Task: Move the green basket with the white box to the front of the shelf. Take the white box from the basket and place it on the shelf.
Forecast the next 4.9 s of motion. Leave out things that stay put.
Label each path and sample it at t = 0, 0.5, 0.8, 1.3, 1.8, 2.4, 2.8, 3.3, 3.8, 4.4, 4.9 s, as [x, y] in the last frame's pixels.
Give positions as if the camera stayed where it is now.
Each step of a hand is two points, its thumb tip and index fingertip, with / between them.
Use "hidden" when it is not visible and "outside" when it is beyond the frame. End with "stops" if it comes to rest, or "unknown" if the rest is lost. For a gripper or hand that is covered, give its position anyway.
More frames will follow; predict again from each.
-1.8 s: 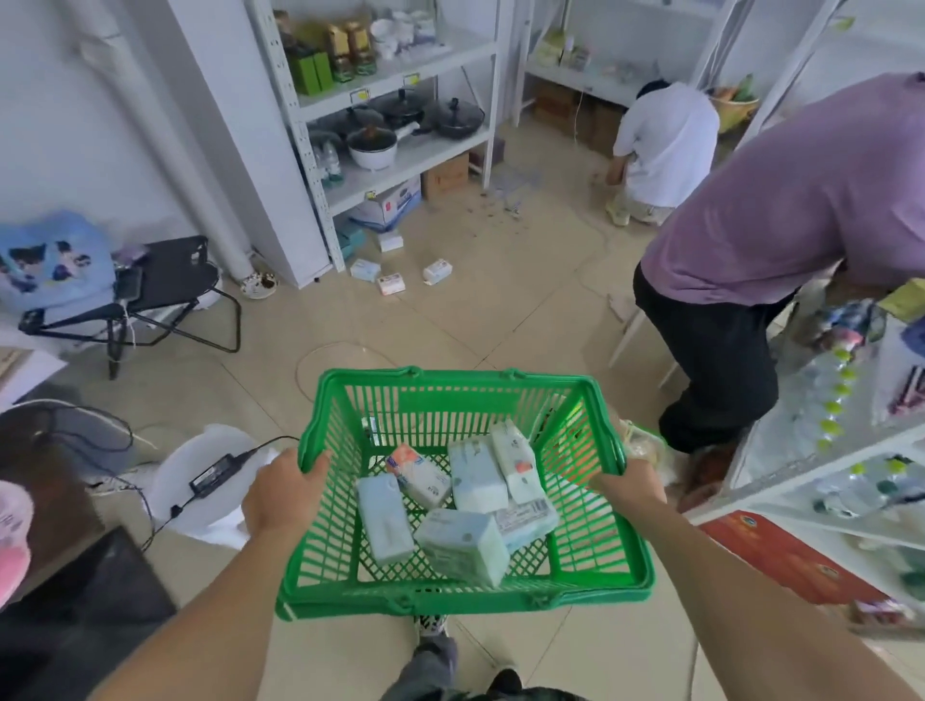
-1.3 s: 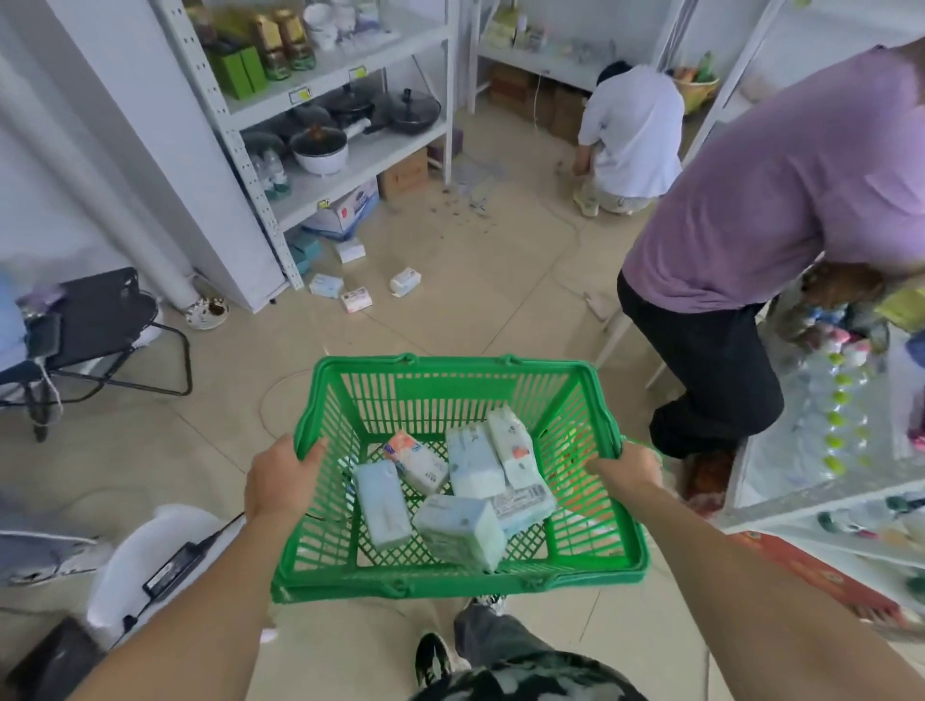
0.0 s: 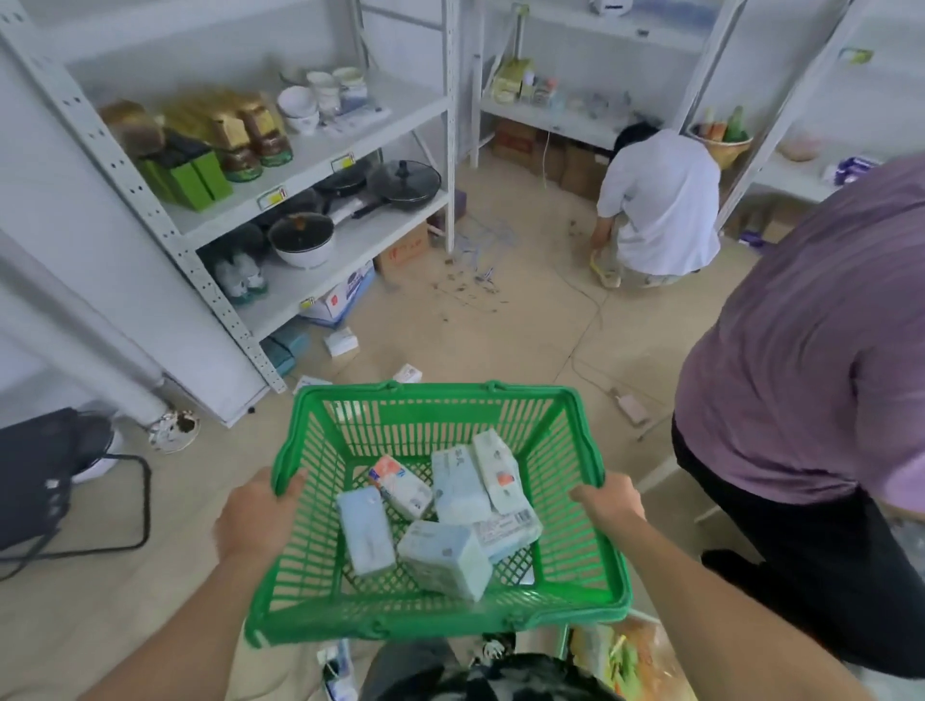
green plastic basket: [439, 513] [441, 405] [462, 351] [496, 274] [483, 229] [455, 194] [431, 192] [421, 242] [417, 289] [416, 295] [419, 297]
left hand: [302, 467]/[283, 497] [328, 365]/[317, 391] [363, 313]/[353, 334] [407, 244]/[398, 263] [399, 215]/[395, 231] [384, 191]/[387, 203] [369, 200]/[373, 208] [375, 255]/[380, 259] [378, 306]/[379, 317] [379, 314]/[377, 325] [400, 318]/[392, 324]
right hand: [572, 494]/[586, 498] [549, 394]/[561, 397] [560, 347]/[569, 353] [578, 270]/[583, 268] [550, 215]/[555, 208] [507, 176]/[513, 173] [473, 171]/[479, 165] [452, 219]/[459, 215] [446, 267]/[454, 262] [442, 273]/[450, 267] [426, 275]/[423, 270]

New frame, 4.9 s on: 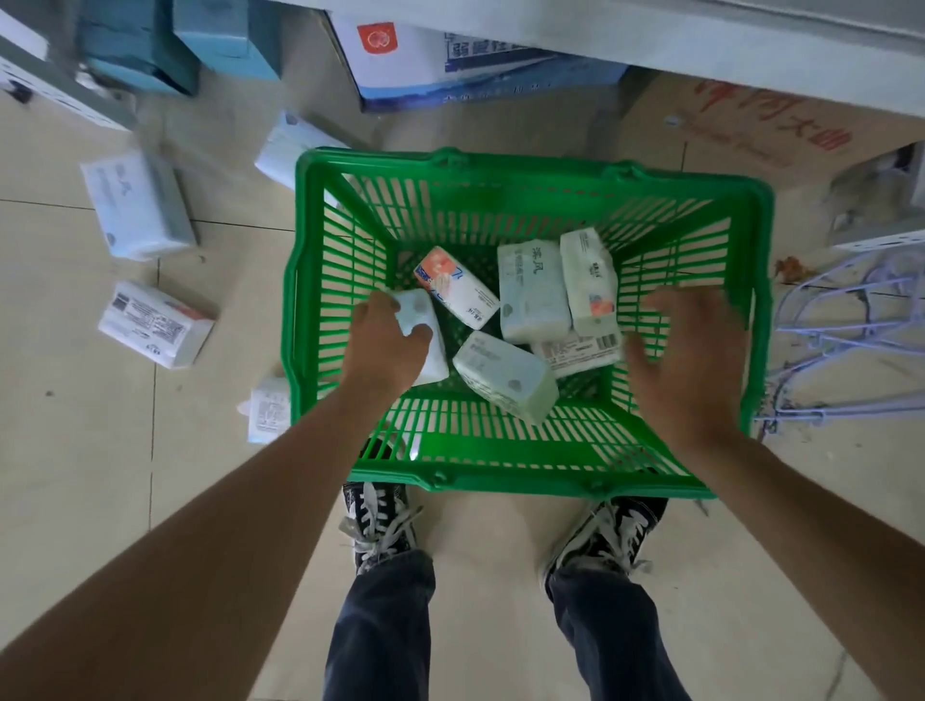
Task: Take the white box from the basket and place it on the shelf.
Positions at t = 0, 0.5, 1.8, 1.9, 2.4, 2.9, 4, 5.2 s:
light blue tissue pack: [421, 335] [413, 336] [454, 368] [454, 373] [339, 334] hidden hidden hidden
pale green and white tissue pack: [504, 377] [520, 372] [524, 378] [527, 384] [546, 312] hidden hidden hidden
left hand: [418, 327]/[395, 305] [412, 352]/[400, 356] [463, 401]/[428, 362] [463, 404]/[428, 362] [379, 391]/[361, 330] unknown
right hand: [627, 333]/[651, 304] [475, 363]/[459, 303] [516, 403]/[523, 342] [516, 401]/[530, 335] [522, 313]/[561, 239] unknown

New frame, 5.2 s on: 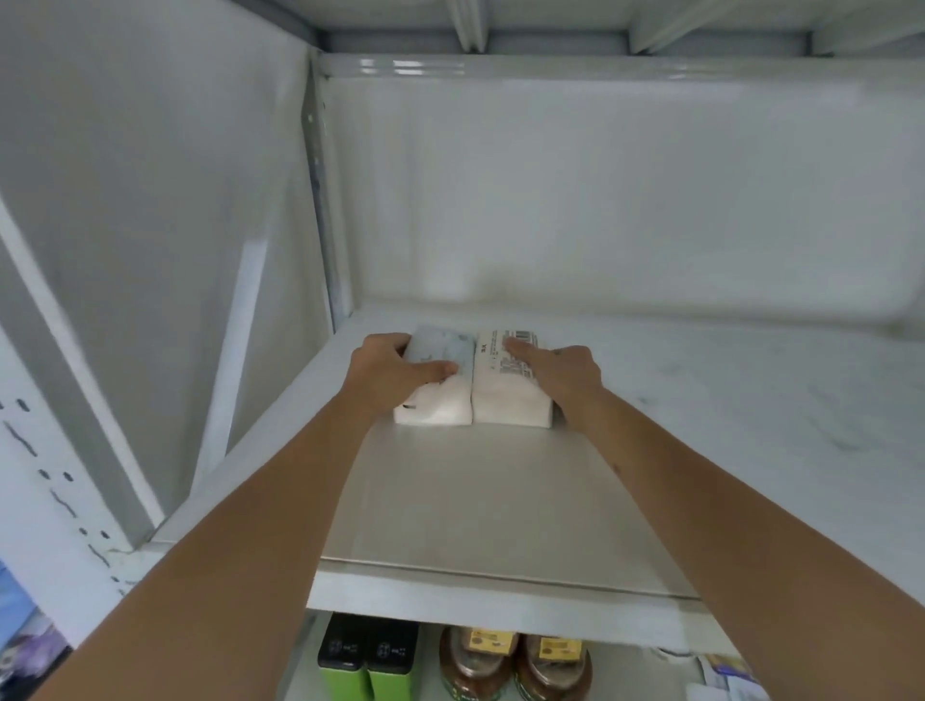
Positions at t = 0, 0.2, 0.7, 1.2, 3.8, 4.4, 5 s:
light blue tissue pack: [438, 376] [439, 363] [443, 360] [443, 349] stops
pale green and white tissue pack: [512, 379] [510, 367] [508, 364] [507, 352] stops
left hand: [456, 368]/[435, 361] [453, 354]/[435, 350] [440, 337]/[416, 358] [462, 454]/[422, 405] outside outside outside
right hand: [504, 339]/[527, 371] [501, 328]/[545, 352] [535, 333]/[535, 375] [606, 536]/[625, 487] outside outside outside

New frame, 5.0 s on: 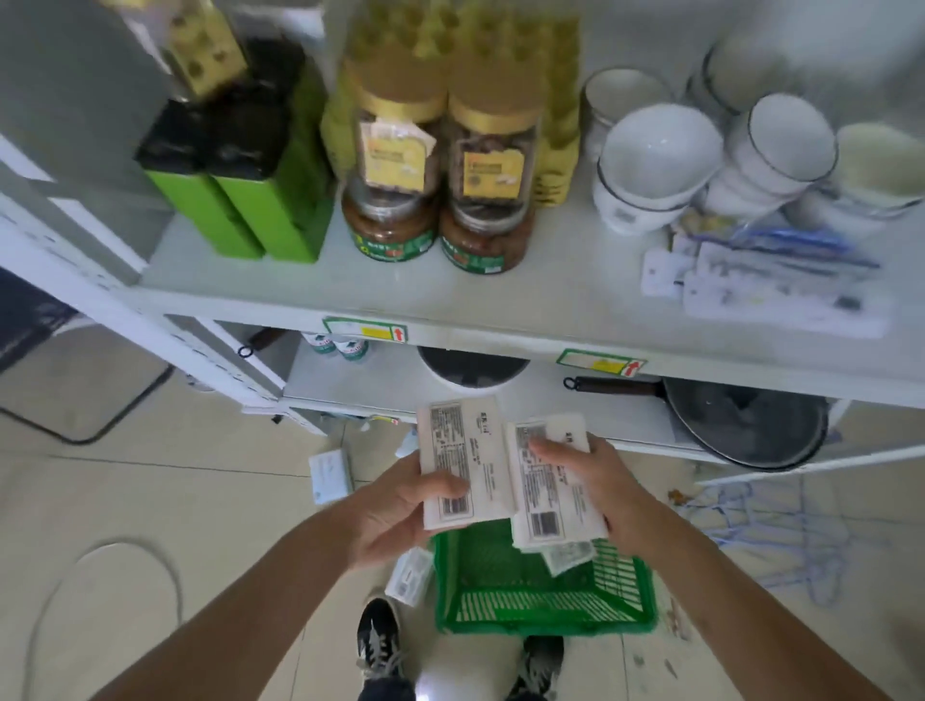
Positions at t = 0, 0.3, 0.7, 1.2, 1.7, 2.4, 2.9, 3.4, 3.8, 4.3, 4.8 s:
white tissue pack with orange end: [465, 461] [434, 423] [263, 225] hidden hidden hidden outside outside outside stops
white tissue pack with orange mark: [556, 481] [562, 442] [603, 266] hidden hidden outside outside outside outside stops
left hand: [473, 503]/[482, 467] [438, 484]/[456, 434] [214, 317]/[313, 235] unknown
right hand: [522, 453]/[527, 448] [517, 416]/[522, 406] [522, 182]/[519, 203] unknown

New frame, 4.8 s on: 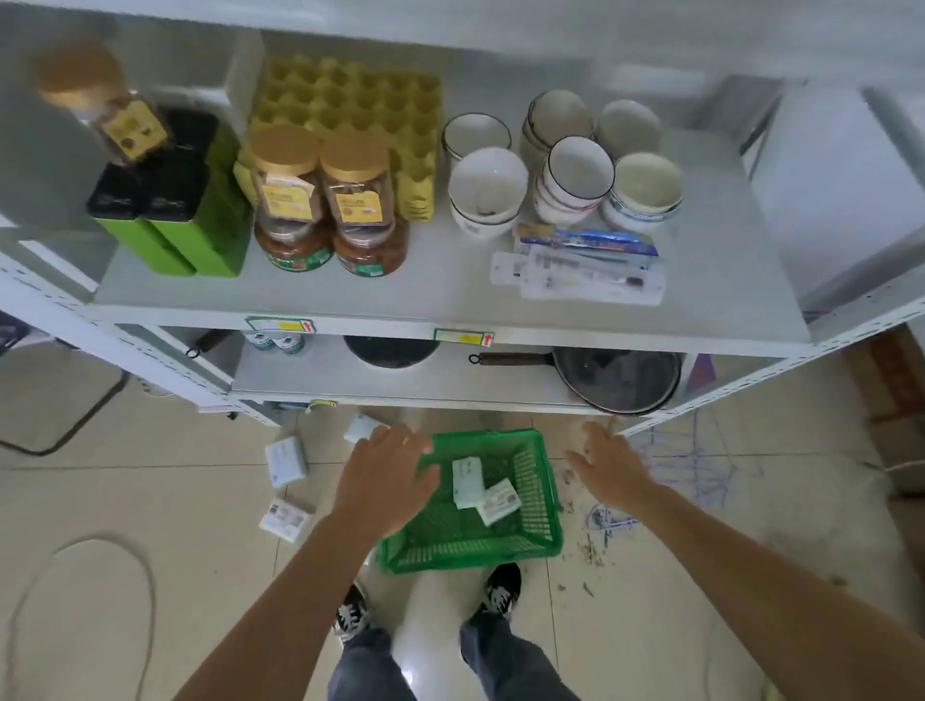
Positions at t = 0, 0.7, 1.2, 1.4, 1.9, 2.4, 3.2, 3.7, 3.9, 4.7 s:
pale blue tissue pack with lettering: [468, 481] [468, 481] [468, 481] [470, 482] [459, 492] [437, 510] [388, 484] [321, 406] [266, 340] outside
white tissue pack with barcode: [499, 502] [499, 502] [499, 502] [498, 499] [491, 504] [482, 509] [451, 482] [390, 401] [364, 339] outside
left hand: [434, 462]/[431, 447] [450, 517]/[445, 506] [466, 496]/[451, 494] [466, 481]/[461, 489] [462, 493]/[459, 496] [439, 518]/[435, 514] [395, 498]/[387, 493] [329, 415]/[328, 408] [278, 351]/[276, 350] outside
right hand: [569, 450]/[584, 433] [495, 524]/[506, 517] [498, 499]/[521, 513] [497, 491]/[511, 508] [489, 497]/[495, 504] [481, 507]/[484, 509] [449, 460]/[449, 475] [387, 359]/[398, 388] [355, 286]/[378, 322] outside

